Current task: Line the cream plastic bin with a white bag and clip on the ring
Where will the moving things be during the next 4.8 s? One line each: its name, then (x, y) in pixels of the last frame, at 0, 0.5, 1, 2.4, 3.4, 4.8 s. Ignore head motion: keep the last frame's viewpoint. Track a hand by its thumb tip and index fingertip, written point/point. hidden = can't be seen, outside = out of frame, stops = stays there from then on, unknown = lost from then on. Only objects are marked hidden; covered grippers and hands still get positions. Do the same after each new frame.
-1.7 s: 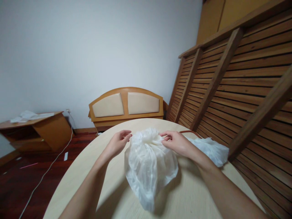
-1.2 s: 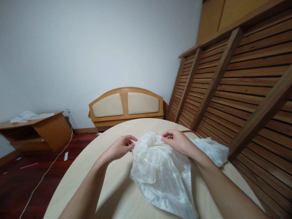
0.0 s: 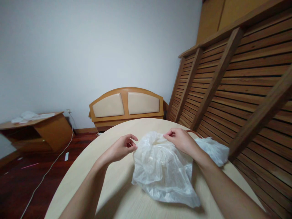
white plastic bag: (163, 168) (167, 167) (166, 166) (167, 163) (159, 163) (157, 158)
left hand: (138, 148)/(137, 143) (137, 150)/(136, 150) (144, 148)/(146, 140) (142, 144)/(143, 141) (144, 145)/(145, 141) (146, 149)/(148, 151)
right hand: (164, 135)/(166, 139) (168, 130)/(167, 134) (170, 141)/(173, 142) (172, 133)/(170, 135) (165, 142)/(162, 134) (170, 141)/(170, 145)

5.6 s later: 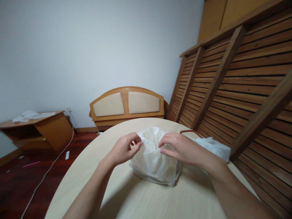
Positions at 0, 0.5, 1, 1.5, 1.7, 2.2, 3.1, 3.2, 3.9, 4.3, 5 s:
white plastic bag: (154, 156) (155, 155) (155, 156) (146, 147) (142, 146) (141, 145) (142, 136) (142, 136) (148, 147) (154, 153) (153, 154)
cream plastic bin: (152, 156) (153, 155) (154, 156) (145, 150) (142, 148) (140, 146) (138, 139) (138, 139) (146, 147) (150, 152) (149, 151)
left hand: (142, 144)/(143, 145) (147, 146)/(149, 147) (150, 152)/(153, 145) (136, 138)/(137, 138) (134, 136)/(135, 135) (130, 132)/(132, 131) (126, 129)/(126, 128) (126, 129)/(127, 128) (140, 139)/(144, 138) (151, 149)/(154, 149) (137, 138)/(137, 133)
right hand: (159, 150)/(159, 150) (168, 140)/(164, 141) (164, 148)/(160, 144) (161, 147)/(162, 146) (163, 154)/(159, 153) (164, 144)/(163, 147) (170, 131)/(172, 134) (171, 131)/(172, 133) (163, 138)/(163, 139) (159, 148)/(157, 149) (157, 136)/(159, 130)

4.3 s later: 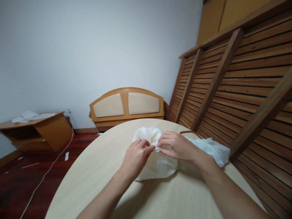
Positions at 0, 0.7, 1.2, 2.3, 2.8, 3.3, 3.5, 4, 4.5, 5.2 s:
white plastic bag: (154, 154) (153, 155) (148, 154) (147, 157) (146, 157) (147, 156) (145, 155) (143, 159) stops
cream plastic bin: (151, 152) (150, 152) (146, 152) (147, 158) (146, 159) (147, 158) (145, 157) (142, 162) stops
left hand: (151, 149)/(155, 150) (138, 139)/(138, 134) (136, 149)/(130, 138) (133, 151)/(134, 147) (132, 150)/(134, 152) (135, 152)/(137, 149) (134, 154)/(136, 150) (132, 162)/(135, 158) (129, 161)/(130, 165) (131, 161)/(135, 157)
right hand: (159, 149)/(157, 149) (157, 136)/(159, 131) (157, 141)/(156, 129) (163, 153)/(160, 142) (163, 153)/(160, 142) (161, 153)/(158, 142) (160, 153)/(156, 142) (155, 159)/(150, 151) (157, 157)/(153, 150) (157, 160)/(154, 149)

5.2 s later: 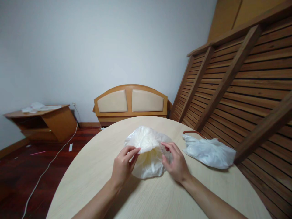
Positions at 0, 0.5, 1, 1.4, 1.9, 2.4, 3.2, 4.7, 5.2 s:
white plastic bag: (148, 151) (148, 152) (147, 152) (151, 155) (154, 156) (156, 156) (157, 160) (154, 159) (154, 158)
cream plastic bin: (147, 153) (148, 154) (147, 154) (150, 154) (152, 153) (154, 152) (155, 154) (152, 153) (152, 153)
left hand: (137, 153)/(141, 150) (139, 154)/(143, 151) (136, 152)/(140, 150) (136, 152)/(135, 143) (137, 153)/(134, 145) (137, 157)/(138, 148) (140, 156)/(145, 152) (140, 156)/(143, 154) (139, 156)/(142, 155)
right hand: (163, 154)/(160, 144) (162, 149)/(160, 146) (161, 152)/(159, 147) (163, 148)/(162, 147) (165, 144)/(166, 143) (167, 142)/(169, 140) (166, 144)/(168, 141) (169, 153)/(167, 154) (171, 152)/(170, 147)

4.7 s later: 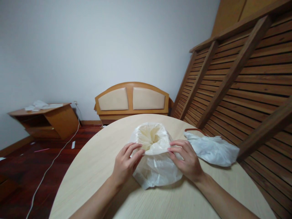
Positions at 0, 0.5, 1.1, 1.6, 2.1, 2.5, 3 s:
white plastic bag: (155, 156) (156, 155) (153, 154) (146, 147) (143, 144) (143, 143) (146, 144)
cream plastic bin: (153, 150) (153, 150) (152, 150) (146, 145) (143, 143) (143, 143) (148, 144)
left hand: (141, 154)/(144, 151) (140, 153)/(143, 152) (139, 153)/(143, 151) (132, 144)/(132, 141) (129, 142)/(129, 140) (129, 143)/(130, 140) (138, 152)/(142, 150)
right hand: (171, 151)/(169, 151) (173, 150)/(172, 145) (166, 164)/(166, 162) (163, 158)/(158, 152) (162, 168)/(158, 164) (163, 164)/(160, 160) (167, 155)/(161, 149)

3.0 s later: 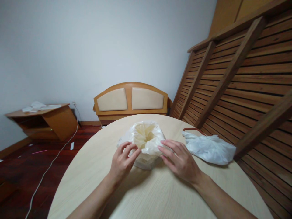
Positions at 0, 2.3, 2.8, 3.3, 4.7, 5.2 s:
white plastic bag: (144, 144) (151, 150) (153, 150) (152, 150) (153, 152) (149, 152)
cream plastic bin: (146, 144) (156, 150) (157, 151) (156, 151) (152, 151) (150, 149)
left hand: (136, 152)/(140, 150) (141, 162)/(148, 160) (142, 162)/(149, 161) (141, 162)/(148, 161) (139, 160)/(143, 148) (146, 128)/(146, 131)

